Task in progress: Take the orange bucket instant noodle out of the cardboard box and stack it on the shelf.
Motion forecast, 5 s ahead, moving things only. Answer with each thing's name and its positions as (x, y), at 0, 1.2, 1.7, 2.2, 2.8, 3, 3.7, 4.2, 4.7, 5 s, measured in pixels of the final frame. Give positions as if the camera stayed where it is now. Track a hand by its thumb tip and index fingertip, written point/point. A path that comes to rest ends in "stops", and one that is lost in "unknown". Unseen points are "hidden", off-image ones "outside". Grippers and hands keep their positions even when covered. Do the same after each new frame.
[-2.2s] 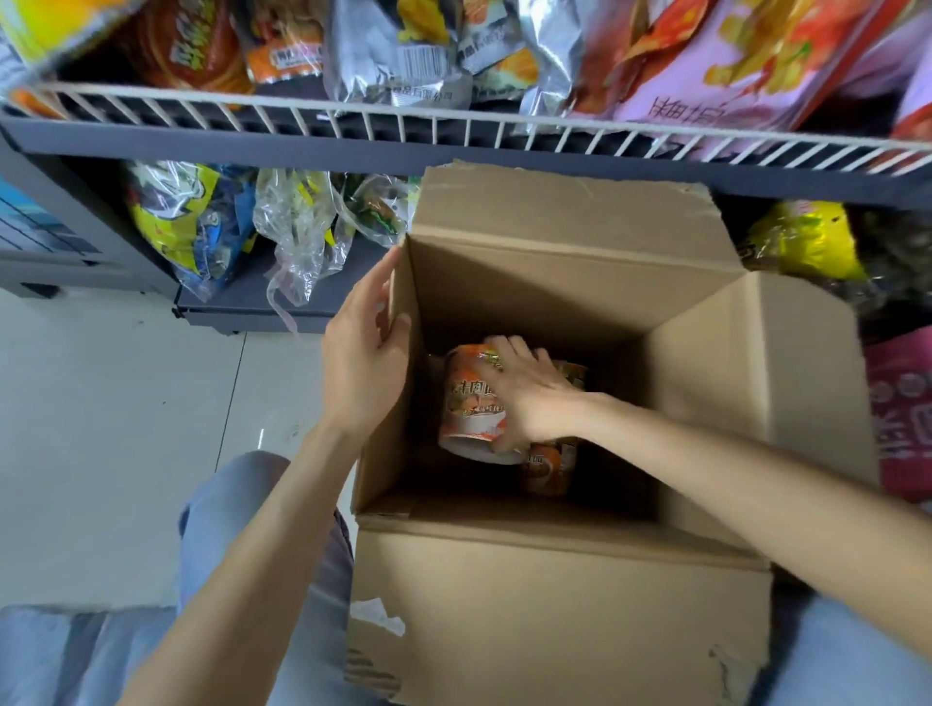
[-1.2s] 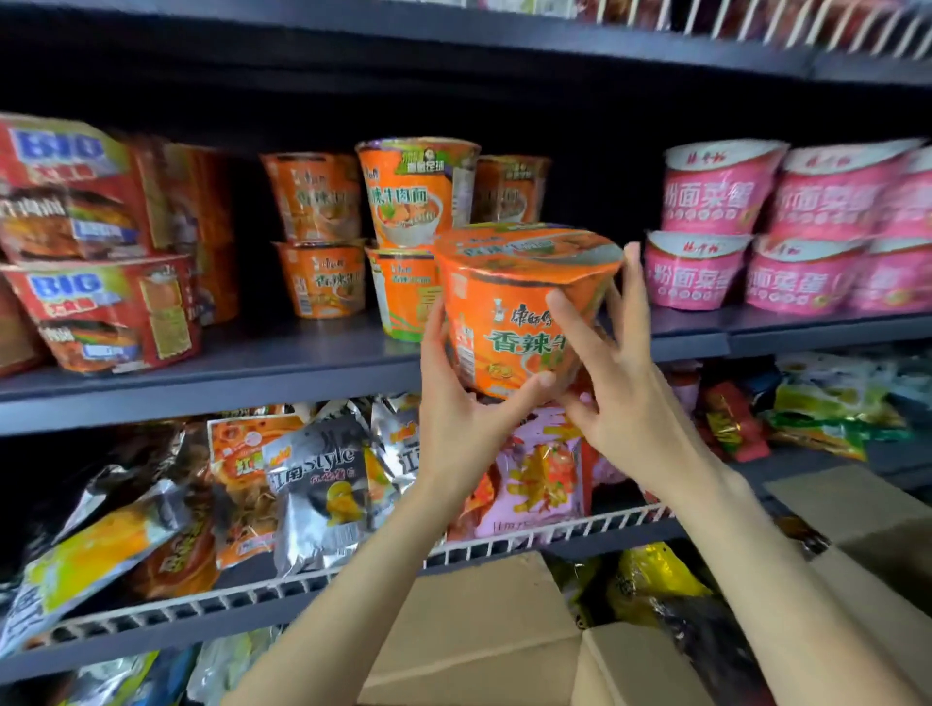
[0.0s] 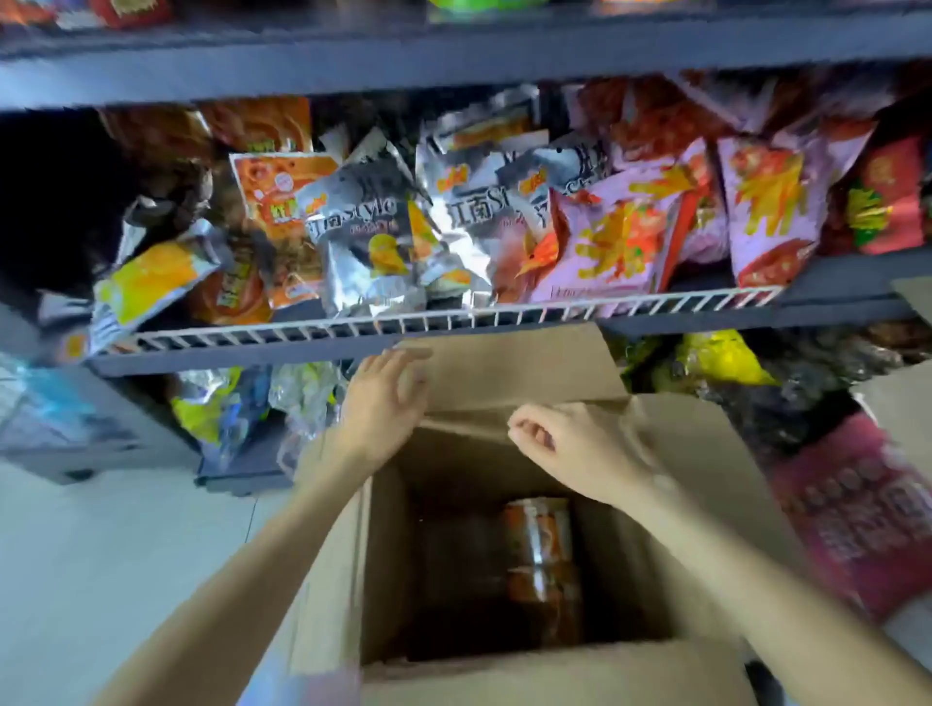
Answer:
open cardboard box: (517, 524) (537, 573) (532, 598) (634, 359) (634, 359) (634, 359) (540, 580) (558, 610) (571, 596) (575, 601)
orange noodle bucket: (537, 531) (529, 541) (537, 507) (702, 167) outside outside hidden hidden hidden hidden
orange noodle bucket: (543, 601) (543, 601) (543, 601) (543, 601) (543, 601) (543, 601) (543, 601) (554, 619) (520, 586) (526, 614)
left hand: (427, 385)/(430, 365) (410, 441)/(414, 437) (425, 436)/(427, 427) (695, 281)/(645, 118) outside (680, 21)/outside (440, 422)/(432, 391) (432, 455)/(428, 448) (450, 450)/(445, 449) (449, 448)/(447, 447)
right hand: (513, 428)/(514, 431) (506, 543)/(567, 501) (512, 505)/(575, 440) (746, 167)/(786, 98) outside outside (548, 440)/(531, 437) (551, 614)/(510, 581) (516, 578)/(513, 544) (505, 626)/(506, 558)

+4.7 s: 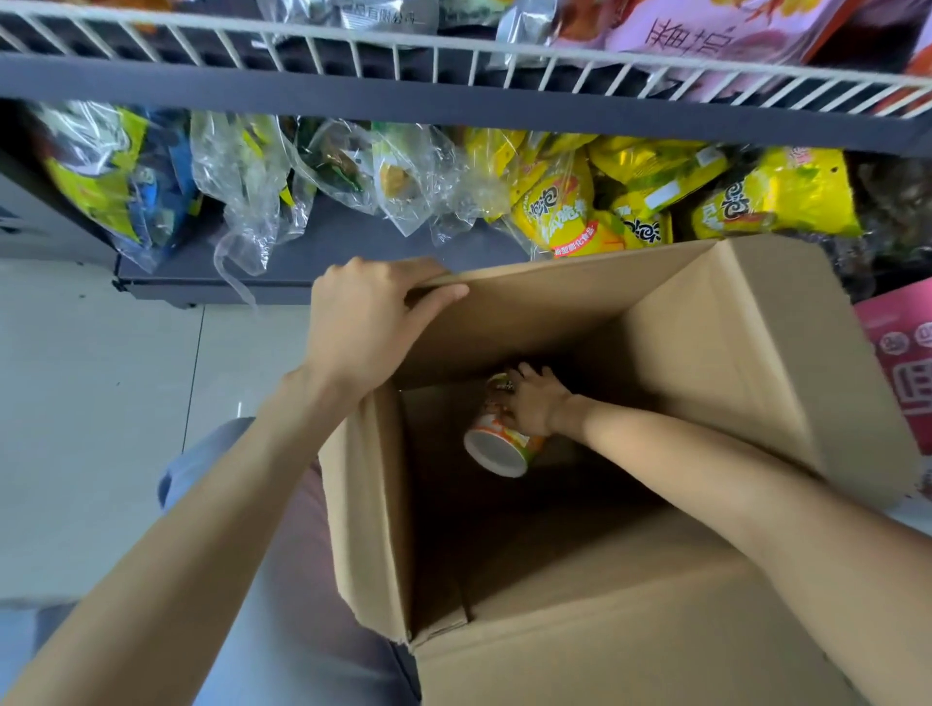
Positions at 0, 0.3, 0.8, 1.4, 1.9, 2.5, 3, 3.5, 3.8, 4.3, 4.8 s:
open cardboard box: (590, 459) (590, 462) (601, 439) (669, 177) (669, 177) (669, 177) (669, 177) (669, 177) hidden hidden hidden
orange noodle bucket: (505, 429) (509, 455) (549, 409) outside hidden hidden hidden hidden hidden hidden hidden
left hand: (463, 275)/(451, 275) (462, 273)/(453, 272) (493, 236)/(478, 232) outside/(823, 3) unknown
right hand: (501, 422)/(499, 388) (484, 463)/(489, 401) (552, 440)/(526, 356) outside unknown

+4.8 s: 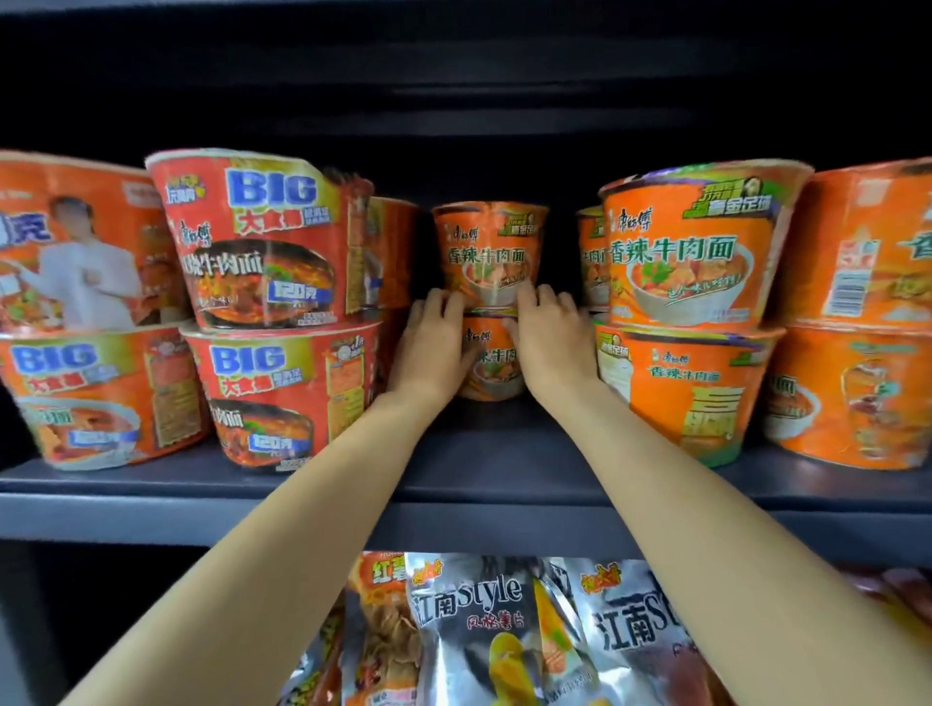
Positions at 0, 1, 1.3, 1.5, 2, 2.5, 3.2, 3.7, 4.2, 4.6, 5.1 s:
orange and green noodle bucket: (699, 245) (699, 245) (699, 245) (696, 250) (563, 247) (496, 246) (465, 249) (482, 252) (521, 247) (512, 246) (492, 244)
orange and green noodle bucket: (684, 390) (684, 390) (684, 390) (688, 394) (565, 404) (497, 401) (465, 395) (472, 399) stops
left hand: (475, 340)/(460, 299) (475, 343)/(456, 298) (602, 333)/(568, 281) (768, 364)/(600, 302) (524, 406)/(462, 328) (457, 428)/(421, 339) (462, 410)/(394, 313) (439, 302)/(380, 237) (476, 305)/(445, 210) (462, 246)/(414, 199) (452, 328)/(453, 229)
right hand: (512, 310)/(528, 277) (477, 285)/(485, 220) (768, 359)/(744, 327) (713, 380)/(773, 314) (647, 370)/(694, 322) (510, 372)/(554, 321) (490, 311)/(563, 236) (459, 268)/(605, 161) (505, 244)/(575, 211) (516, 246)/(592, 197) (532, 231)/(536, 227)

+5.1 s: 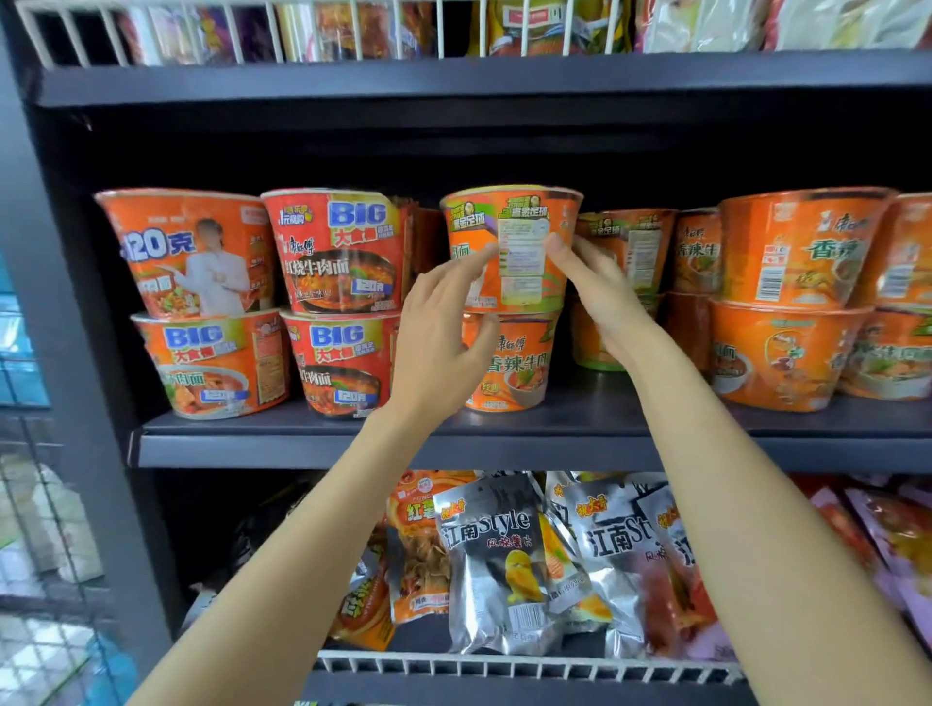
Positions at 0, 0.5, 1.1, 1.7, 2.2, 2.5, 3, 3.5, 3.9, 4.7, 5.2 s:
orange and green noodle bucket: (511, 249) (514, 237) (502, 252) (499, 252) (495, 253) stops
orange and green noodle bucket: (507, 361) (507, 361) (507, 359) (498, 361) (499, 359) (486, 358) stops
orange noodle bucket: (600, 335) (600, 335) (600, 335) (600, 335) (600, 335) (600, 335) (643, 326) (641, 317) (652, 324) (641, 327) (644, 327)
left hand: (487, 311)/(488, 242) (469, 273)/(464, 226) (531, 333)/(453, 266) (515, 330)/(441, 263) (507, 333)/(452, 271) (541, 366)/(549, 329) (621, 324)/(615, 277) (603, 298)/(587, 297) (622, 309)/(607, 296) (587, 320)/(602, 290) (618, 319)/(600, 293)
right hand: (541, 240)/(542, 233) (511, 260)/(569, 212) (517, 286)/(556, 247) (507, 285)/(553, 246) (538, 298)/(568, 259) (611, 352)/(617, 312) (635, 333)/(643, 279) (641, 303)/(643, 265) (646, 307)/(640, 272) (646, 337)/(648, 290) (638, 314)/(641, 285)

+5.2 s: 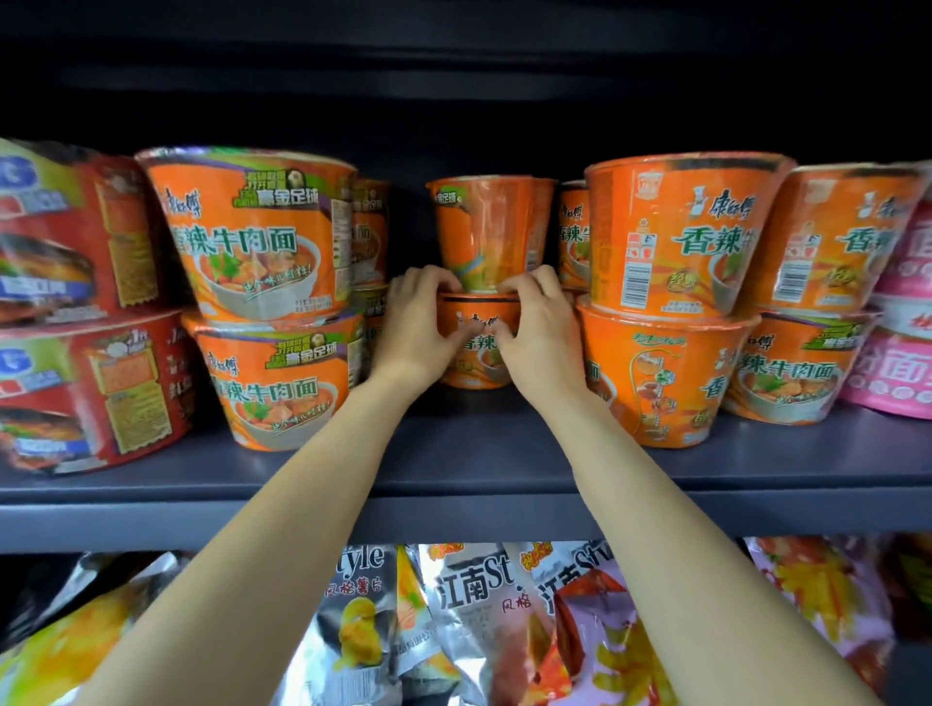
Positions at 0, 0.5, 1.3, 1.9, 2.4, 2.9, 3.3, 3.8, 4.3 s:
orange noodle bucket: (491, 233) (481, 233) (466, 233) (478, 233) (461, 231) (456, 231) (457, 232) (464, 233) (512, 232)
orange noodle bucket: (478, 341) (466, 336) (470, 332) (472, 331) (470, 331) (466, 332) (460, 333) (466, 333) (441, 327)
left hand: (476, 322)/(454, 288) (438, 338)/(438, 276) (450, 319)/(449, 290) (457, 306)/(448, 269) (445, 306)/(451, 281) (447, 313)/(429, 264) (441, 335)/(420, 266) (446, 330)/(426, 263) (567, 294)/(558, 250)
right hand: (498, 315)/(504, 278) (484, 320)/(496, 278) (453, 174)/(450, 154) (453, 170)/(464, 159) (458, 218)/(481, 170) (478, 313)/(523, 230) (469, 344)/(498, 255) (476, 338)/(502, 260) (750, 339)/(732, 299)

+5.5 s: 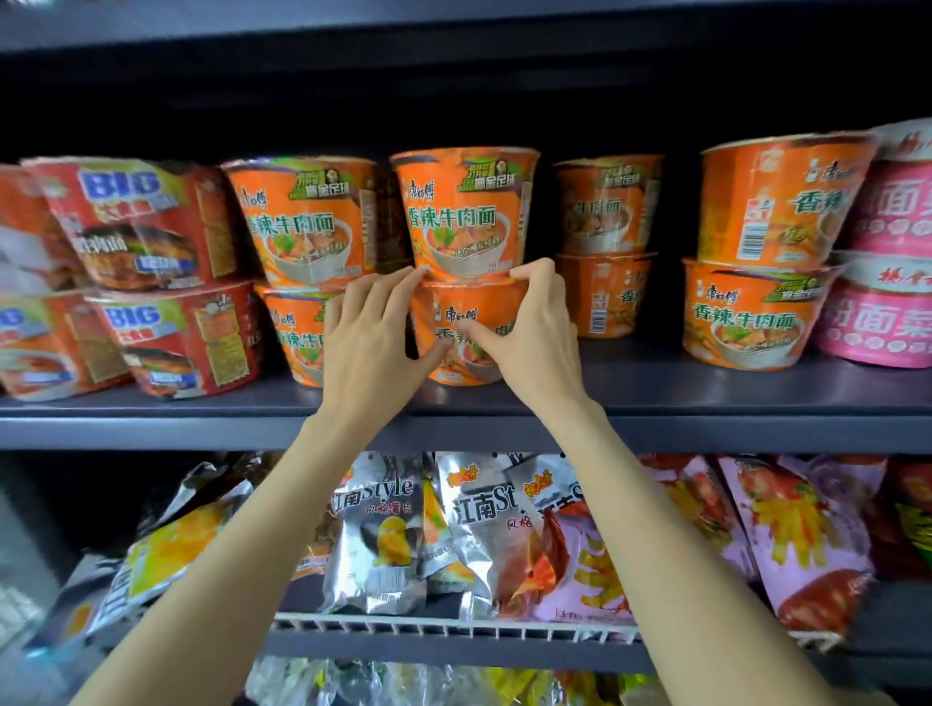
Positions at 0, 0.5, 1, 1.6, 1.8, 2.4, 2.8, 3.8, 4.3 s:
orange noodle bucket: (609, 205) (609, 205) (609, 205) (609, 205) (609, 205) (602, 201) (588, 204) stops
left hand: (448, 333)/(414, 268) (413, 276)/(381, 222) (445, 269)/(397, 206) (500, 307)/(505, 266) (572, 353)/(584, 322) (591, 292)/(602, 267) (581, 309)/(590, 267) (598, 250)/(568, 197) (600, 262)/(573, 200)
right hand: (459, 319)/(515, 275) (487, 252)/(530, 207) (452, 230)/(521, 164) (564, 251)/(568, 221) (650, 290)/(647, 266) (664, 279)/(652, 237) (617, 289)/(629, 250) (591, 244)/(628, 184) (599, 250)/(640, 181)

